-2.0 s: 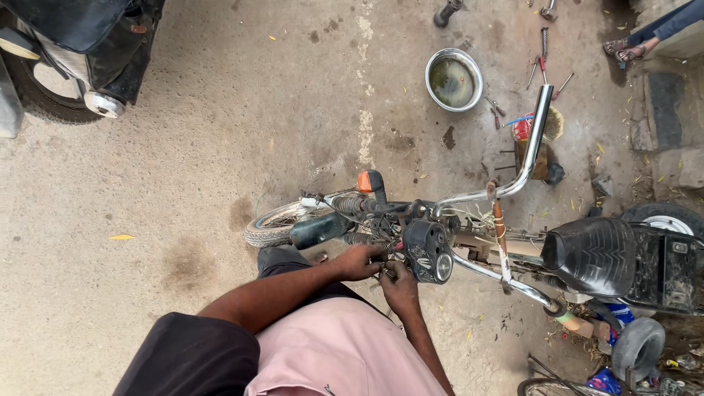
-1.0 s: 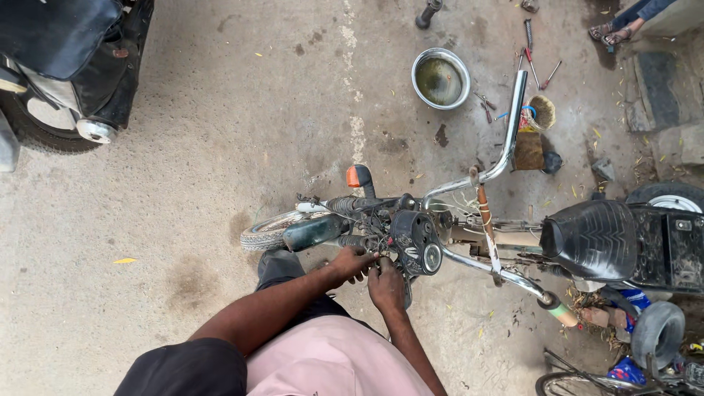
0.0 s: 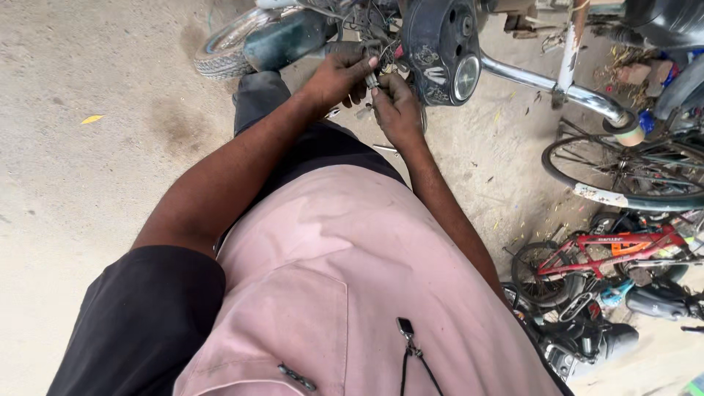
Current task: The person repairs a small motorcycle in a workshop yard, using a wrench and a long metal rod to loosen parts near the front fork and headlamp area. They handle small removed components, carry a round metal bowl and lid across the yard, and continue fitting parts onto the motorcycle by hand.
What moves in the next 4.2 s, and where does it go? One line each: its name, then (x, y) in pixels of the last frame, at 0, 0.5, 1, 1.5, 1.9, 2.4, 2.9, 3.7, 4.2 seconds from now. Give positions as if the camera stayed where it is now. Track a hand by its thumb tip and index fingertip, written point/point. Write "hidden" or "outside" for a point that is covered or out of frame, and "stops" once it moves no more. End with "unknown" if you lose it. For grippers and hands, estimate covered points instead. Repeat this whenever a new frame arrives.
wire bundle with white plastic connectors: (372, 80) (372, 78) (371, 67) (368, 71) (368, 71) (369, 79) (370, 101) (380, 107) (422, 127)
left hand: (379, 58)/(372, 79) (375, 57)/(368, 80) (363, 75)/(366, 83) (356, 69)/(362, 80) (360, 71)/(360, 81) (363, 74)/(362, 89) (368, 86)/(366, 106) (380, 82)/(374, 105) (346, 45)/(357, 70)
right hand: (374, 89)/(375, 91) (374, 87)/(375, 88) (375, 81)/(378, 77) (371, 83)/(379, 81) (371, 83)/(378, 82) (371, 87)/(378, 89) (373, 110)/(383, 111) (369, 109)/(387, 99) (419, 134)/(435, 133)

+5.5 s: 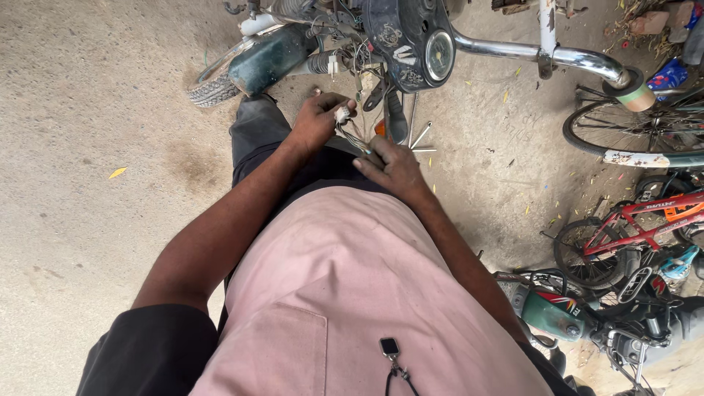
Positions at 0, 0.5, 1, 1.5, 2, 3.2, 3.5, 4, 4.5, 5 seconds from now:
wire bundle with white plastic connectors: (350, 132) (334, 121) (315, 137) (316, 143) (315, 126) (311, 136) (327, 131) (338, 144) (347, 155) (342, 161)
left hand: (354, 102)/(353, 109) (333, 86)/(334, 94) (316, 100)/(313, 119) (316, 119)/(311, 138) (309, 113)/(306, 115) (283, 117)/(281, 105) (318, 81)/(333, 67) (339, 89)/(347, 80) (317, 66)/(332, 63) (314, 117)/(326, 102)
right hand: (356, 163)/(375, 160) (343, 138)/(348, 150) (324, 141)/(329, 143) (334, 125)/(324, 135) (328, 95)/(319, 100) (324, 78)/(322, 86) (350, 96)/(341, 96) (356, 102)/(350, 104) (353, 137)/(347, 139) (366, 131)/(355, 135)

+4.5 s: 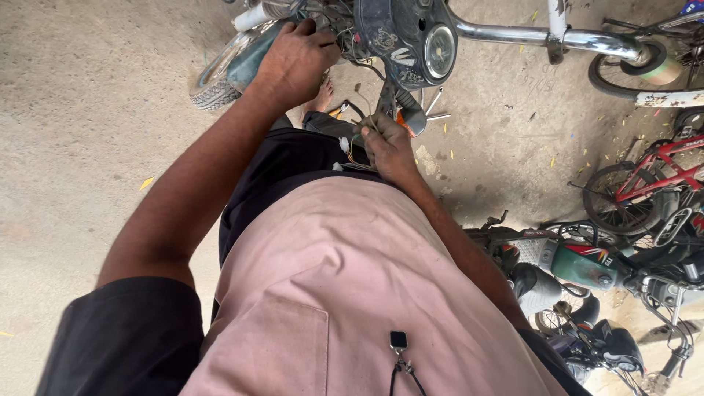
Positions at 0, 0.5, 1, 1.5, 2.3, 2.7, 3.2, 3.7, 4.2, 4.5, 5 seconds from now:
wire bundle with white plastic connectors: (359, 148) (355, 160) (296, 167) (225, 159) (225, 151) hidden hidden hidden hidden hidden hidden
black handlebar switch and lever assembly with cables: hidden hidden (362, 138) (298, 177) (302, 184) (327, 172) (371, 182) (406, 181) (425, 181) (404, 185) (381, 200)
left hand: (317, 64)/(332, 59) (322, 117)/(331, 100) (334, 178)/(333, 171) (270, 172)/(281, 186) (265, 190)/(274, 165) (329, 175)/(321, 158) (369, 176)/(360, 171) (409, 158)/(404, 155) (437, 162)/(428, 159) (416, 166)/(408, 162) (387, 184)/(388, 172)
right hand: (363, 130)/(357, 132) (374, 128)/(364, 132) (311, 145)/(301, 148) (370, 131)/(375, 138) (319, 151)/(314, 149) (350, 140)/(338, 142) (396, 152)/(395, 144) (411, 172)/(428, 152) (393, 195)/(446, 171) (378, 203)/(412, 174) (373, 205)/(384, 186)

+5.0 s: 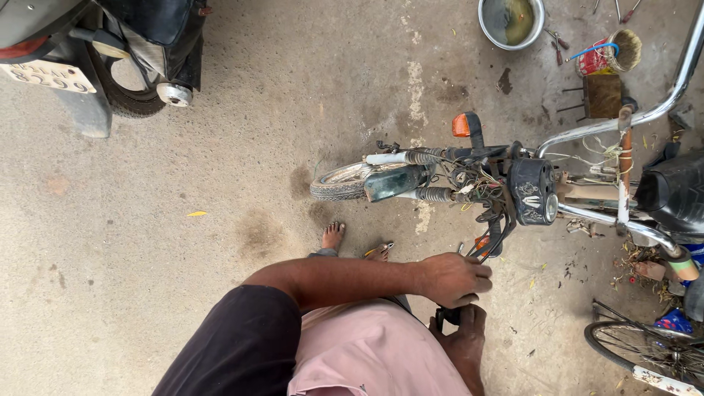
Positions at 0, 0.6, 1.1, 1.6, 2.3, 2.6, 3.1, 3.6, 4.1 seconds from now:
black handlebar switch and lever assembly with cables: (450, 316) (466, 324) (468, 322) (472, 317) (451, 317) (452, 326) (455, 321) (447, 322) (434, 316)
left hand: (468, 299)/(471, 290) (451, 321)/(464, 308) (444, 311)/(450, 289) (447, 314)/(454, 283) (427, 311)/(444, 286) (438, 307)/(443, 300) (434, 315)/(438, 296) (432, 320)/(440, 310) (426, 309)/(420, 301)
right hand: (435, 321)/(454, 307) (447, 335)/(471, 315) (451, 347)/(477, 302) (446, 342)/(475, 298) (427, 337)/(460, 299) (431, 344)/(457, 310) (425, 340)/(460, 301) (419, 336)/(454, 305) (413, 319)/(447, 305)

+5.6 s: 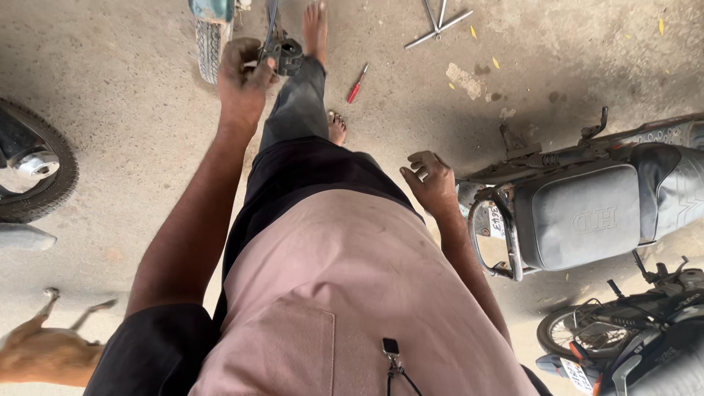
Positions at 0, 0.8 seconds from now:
black handlebar switch and lever assembly with cables: (284, 56) (276, 93)
left hand: (270, 59)/(260, 45) (249, 137)/(248, 130)
right hand: (405, 168)/(414, 159) (263, 55)/(263, 77)

